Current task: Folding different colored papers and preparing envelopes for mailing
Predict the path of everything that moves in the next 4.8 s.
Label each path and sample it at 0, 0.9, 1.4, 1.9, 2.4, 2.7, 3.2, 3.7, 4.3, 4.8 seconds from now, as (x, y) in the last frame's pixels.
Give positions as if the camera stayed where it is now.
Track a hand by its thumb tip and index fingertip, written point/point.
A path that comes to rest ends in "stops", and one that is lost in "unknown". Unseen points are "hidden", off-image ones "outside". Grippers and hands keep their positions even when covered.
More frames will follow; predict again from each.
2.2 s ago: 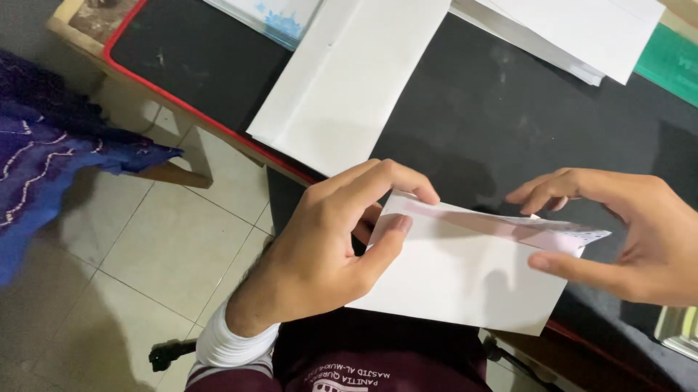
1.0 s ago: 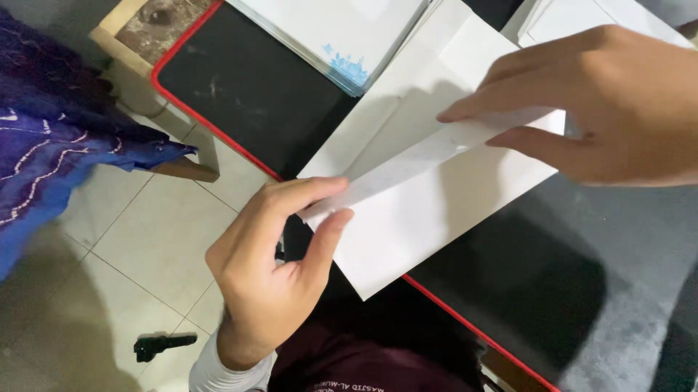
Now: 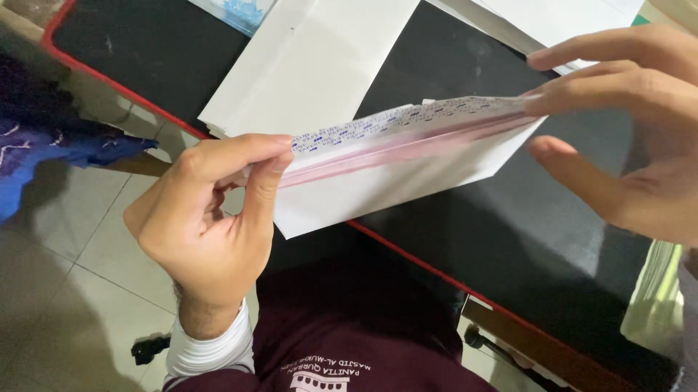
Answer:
white envelope with pink paper inside: (398, 163) (397, 151) (338, 47) (321, 55) (332, 67) (330, 72) (325, 62) (329, 67) (306, 46) (306, 51)
left hand: (280, 144)/(271, 144) (248, 155)/(228, 152) (208, 107)/(209, 93) (292, 165)/(256, 108) (253, 137)/(246, 113) (280, 162)/(251, 112) (324, 182)/(286, 110) (327, 168)/(267, 96) (312, 155)/(262, 107) (311, 154)/(257, 99)
right hand: (531, 135)/(532, 98) (526, 124)/(541, 63) unknown

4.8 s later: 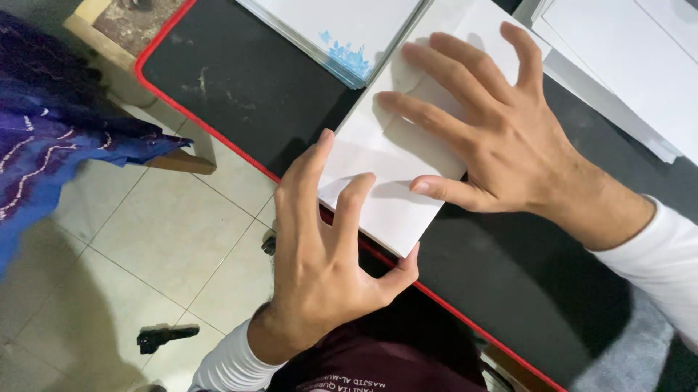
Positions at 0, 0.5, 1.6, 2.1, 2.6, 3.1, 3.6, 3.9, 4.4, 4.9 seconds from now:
white envelope with pink paper inside: (420, 125) (418, 126) (449, 151) stops
yellow printed form: hidden hidden hidden hidden outside outside outside outside (670, 364) (607, 307)
left hand: (411, 235)/(366, 177) (419, 239)/(388, 186) (576, 262)/(535, 239) (575, 311)/(584, 257) (575, 303)/(587, 254) (573, 309)/(585, 262) (679, 362)/outside outside (577, 252)/(544, 241) (575, 251)/(598, 192)
right hand: (414, 192)/(382, 97) (423, 170)/(395, 91) unknown

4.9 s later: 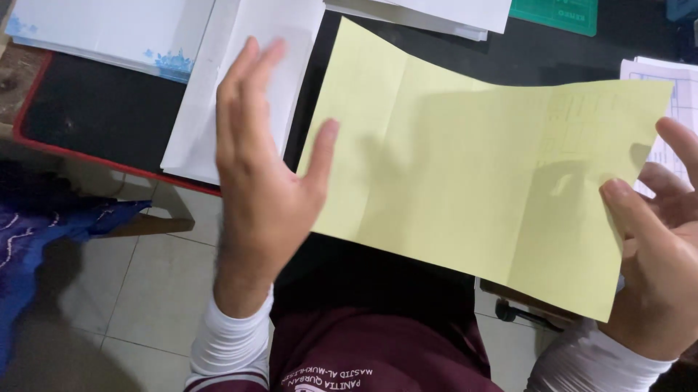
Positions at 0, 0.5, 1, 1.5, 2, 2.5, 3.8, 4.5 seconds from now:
yellow printed form: (474, 174) (487, 157) (434, 172) (428, 221) (417, 224) (435, 235) (437, 222) (445, 217)
left hand: (328, 114)/(279, 55) (475, 250)/(488, 224) (406, 276)/(387, 213) (351, 290)/(321, 226) (348, 264)/(329, 213) (379, 309)/(379, 276) (349, 293)/(364, 240) (374, 276)/(390, 241)
right hand: (609, 183)/(658, 124) (682, 184)/(684, 122) (598, 186)/(605, 102) (523, 182)/(531, 156) (510, 194)/(529, 169) (517, 142)/(531, 133) (524, 89)/(548, 81) (560, 75)/(563, 77)

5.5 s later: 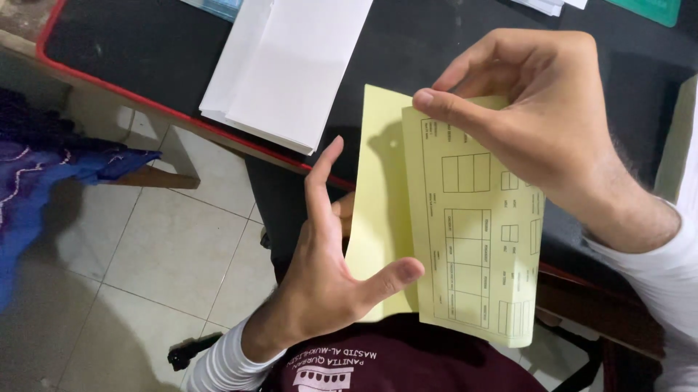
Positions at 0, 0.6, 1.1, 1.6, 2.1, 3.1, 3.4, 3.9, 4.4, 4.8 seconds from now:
yellow printed form: (447, 212) (434, 233) (434, 227) (509, 180) (505, 193) (461, 184) (445, 178) (429, 190) (436, 196) (425, 203)
left hand: (418, 264)/(338, 140) (400, 220)/(382, 170) (386, 205)/(350, 141) (432, 216)/(459, 196) (488, 260)/(526, 230) (535, 312)/(539, 241) (436, 255)/(434, 213) (364, 219)/(322, 167) (390, 229)/(392, 190) (377, 223)/(380, 186)
right hand: (407, 100)/(439, 99) (387, 107)/(423, 103) (438, 88)/(471, 81) unknown

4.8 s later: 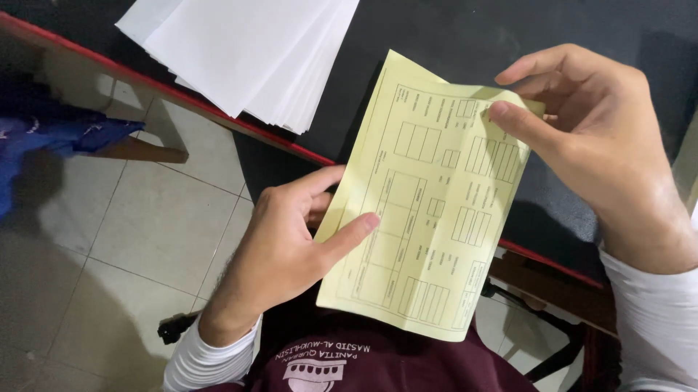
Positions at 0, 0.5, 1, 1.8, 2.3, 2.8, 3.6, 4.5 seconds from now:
yellow printed form: (428, 198) (439, 212) (433, 217) (426, 221) (485, 171) (508, 158) (513, 150) (480, 103)
left hand: (375, 220)/(380, 177) (357, 211)/(364, 180) (389, 187)/(412, 137) (392, 192)/(412, 145) (374, 182)/(380, 136) (389, 175)/(395, 127) (393, 161)/(402, 106) (409, 62)/(463, 32)
right hand: (489, 107)/(500, 86) (491, 138)/(474, 126) (467, 156)/(453, 147) (461, 148)/(452, 153) (581, 64)/(575, 71) (619, 40)/(593, 72) (633, 25)/(621, 64) (573, 41)/(581, 37)

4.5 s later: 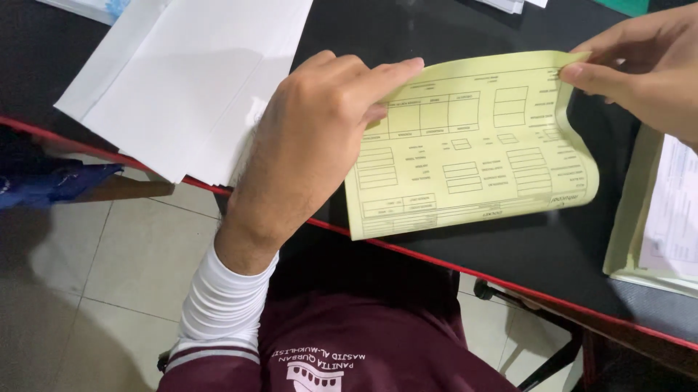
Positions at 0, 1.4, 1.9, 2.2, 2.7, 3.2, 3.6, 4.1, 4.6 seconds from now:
yellow printed form: (469, 144) (459, 138) (459, 140) (458, 139) (459, 140) (455, 147) (452, 153) (452, 157) (455, 159)
left hand: (370, 107)/(415, 62) (381, 161)/(403, 86) (380, 157)/(404, 81) (395, 156)/(408, 87) (409, 168)/(426, 103) (413, 191)/(420, 110) (421, 231)/(419, 127) (416, 240)/(417, 128) (411, 252)/(427, 134)
right hand: (559, 69)/(566, 64) (576, 120)/(530, 91) (554, 141)/(532, 99) (549, 139)/(528, 102) (536, 145)/(539, 100) (479, 187)/(558, 105) (439, 240)/(595, 174) (514, 258)/(585, 145) (540, 247)/(554, 110)

